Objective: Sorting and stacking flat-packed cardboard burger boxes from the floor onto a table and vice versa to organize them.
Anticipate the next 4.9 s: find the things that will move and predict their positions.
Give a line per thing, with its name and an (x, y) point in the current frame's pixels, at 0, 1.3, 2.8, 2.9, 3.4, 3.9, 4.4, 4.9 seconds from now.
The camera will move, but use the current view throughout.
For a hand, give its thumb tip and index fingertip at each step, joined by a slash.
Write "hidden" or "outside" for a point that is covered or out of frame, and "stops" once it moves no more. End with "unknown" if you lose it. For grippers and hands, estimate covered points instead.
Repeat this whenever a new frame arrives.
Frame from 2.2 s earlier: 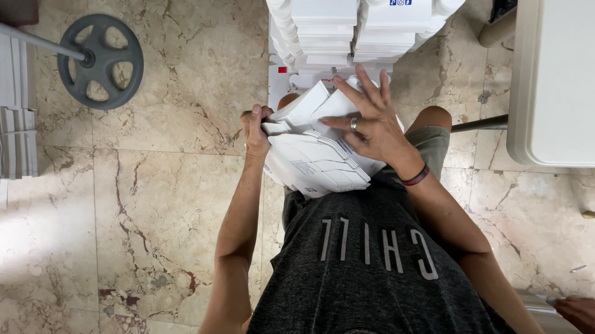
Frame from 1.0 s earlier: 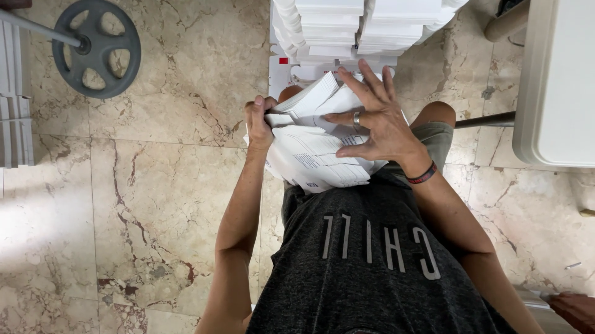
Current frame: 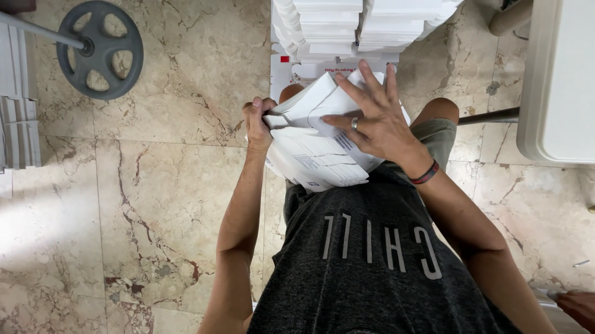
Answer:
right hand: (335, 121)/(322, 119) (333, 125)/(324, 111) (322, 158)/(316, 125) (325, 157)/(318, 124) (327, 156)/(318, 124) (325, 133)/(313, 117) (321, 153)/(315, 126) (322, 144)/(317, 126)

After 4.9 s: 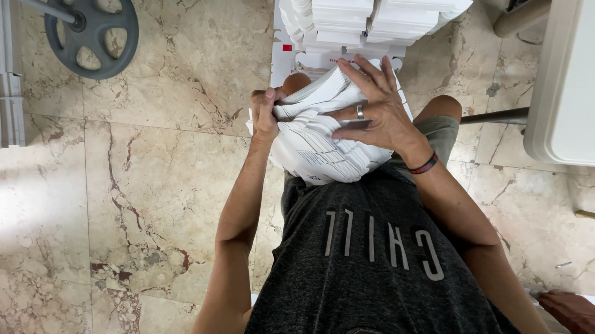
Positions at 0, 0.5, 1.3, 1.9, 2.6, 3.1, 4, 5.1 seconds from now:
thick bundle of flat white burger boxes: (329, 124) (329, 125) (329, 125) (328, 124) (328, 124) (328, 125) (373, 116) outside
left hand: (273, 90)/(276, 114) (273, 90)/(278, 112) (276, 90)/(287, 108) (277, 90)/(278, 112) (277, 90)/(283, 111) (279, 90)/(278, 113) (419, 34)/(361, 71) outside
right hand: (329, 135)/(326, 116) (319, 148)/(318, 116) (323, 131)/(316, 123) (321, 143)/(314, 119) (320, 139)/(311, 117) (318, 148)/(313, 117) (406, 150)/(525, 78) outside

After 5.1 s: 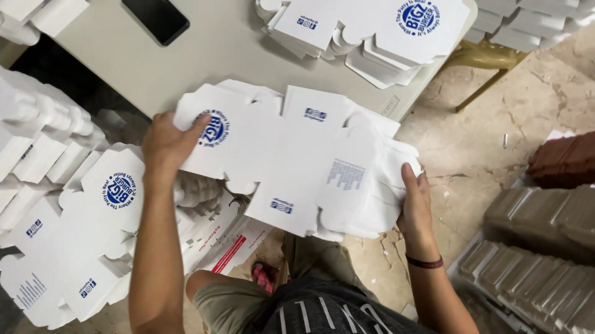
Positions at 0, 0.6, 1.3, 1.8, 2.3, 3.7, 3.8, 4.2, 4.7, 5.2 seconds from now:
thick bundle of flat white burger boxes: (297, 158) (230, 284) stops
bundle of flat white burger boxes: hidden hidden outside outside (307, 173) (306, 187) (304, 195) (230, 291) outside outside
left hand: (212, 115)/(180, 118) (236, 61)/(193, 32) (414, 34)/(413, 40) (359, 44)/(361, 42) (244, 241)/(241, 235) (250, 246)/(248, 229) (244, 248)/(248, 234) (177, 323)/(174, 313) outside outside
right hand: (406, 163)/(413, 158) (440, 84)/(443, 91) (419, 13)/outside outside outside (312, 133)/(340, 91) (298, 155)/(332, 93) (266, 274)/(302, 275) (202, 294)/(205, 269) (180, 308)/(206, 289)

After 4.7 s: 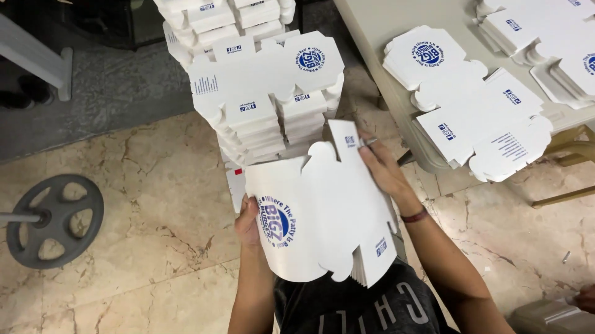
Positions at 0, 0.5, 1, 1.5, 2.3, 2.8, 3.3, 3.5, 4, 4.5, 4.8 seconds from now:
bundle of flat white burger boxes: (325, 209) (301, 216) (300, 216) (302, 218) (319, 214) (313, 229) (314, 226) (317, 209) (305, 222) (305, 223) (307, 215)
left hand: (254, 196)/(262, 174) (244, 200)/(257, 178) (235, 241)/(241, 232) (262, 177)/(270, 182) (244, 180)/(259, 209) (232, 192)/(253, 217) (233, 191)/(255, 215) (237, 178)/(253, 206) (217, 192)/(236, 216) (214, 194)/(232, 220) (223, 185)/(242, 212)
right hand: (360, 142)/(351, 139) (308, 158)/(309, 171) (310, 171)/(332, 171) (293, 196)/(316, 185) (348, 219)/(345, 217) (338, 235)/(332, 230) (337, 224)/(324, 215) (342, 201)/(328, 197) (319, 226)/(320, 218) (320, 225)/(314, 214) (326, 200)/(315, 199)

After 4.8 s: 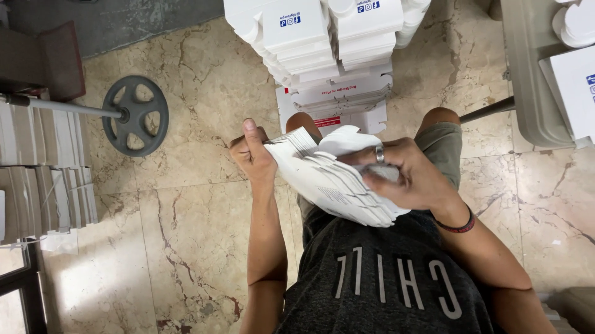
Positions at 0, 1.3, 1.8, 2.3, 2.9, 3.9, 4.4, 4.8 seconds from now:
thick bundle of flat white burger boxes: (575, 79) (575, 79) (575, 79) (575, 79) (575, 79) (575, 79) (575, 79) outside
bundle of flat white burger boxes: (337, 176) (346, 181) (331, 223) (309, 186) hidden outside hidden hidden
thin batch of flat white burger boxes: hidden hidden (340, 171) outside outside outside outside hidden
left hand: (248, 124)/(269, 156) (260, 133)/(278, 155) (253, 166)/(284, 163) (225, 68)/(248, 108) unknown
right hand: (360, 170)/(346, 167) (361, 185)/(386, 120) (371, 190)/(355, 170) outside outside unknown

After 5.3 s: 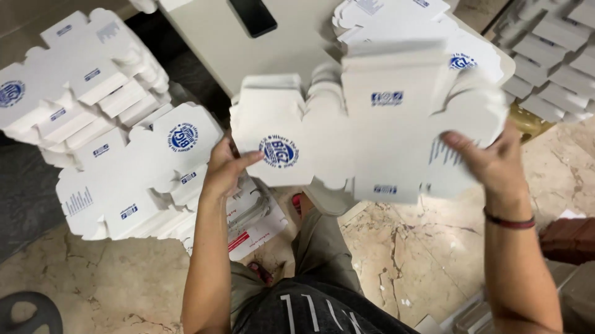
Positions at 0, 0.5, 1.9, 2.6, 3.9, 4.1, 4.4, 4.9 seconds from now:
thick bundle of flat white burger boxes: (367, 135) (351, 111) (187, 112) (103, 163) (125, 170) (124, 167) (117, 173) (160, 144)
left hand: (263, 155)/(250, 132) (269, 121)/(231, 81) (94, 136)/(83, 119) (32, 195)/(37, 188) (191, 78)/(181, 95) (194, 76)/(179, 98) (195, 73)/(179, 79) (337, 22)/(317, 4)
right hand: (445, 140)/(456, 107) (439, 104)/(479, 57) (298, 11)/(311, 6) (181, 98)/(198, 104) (221, 162)/(244, 158) (220, 162)/(245, 156) (216, 167)/(245, 159) (499, 67)/(501, 80)

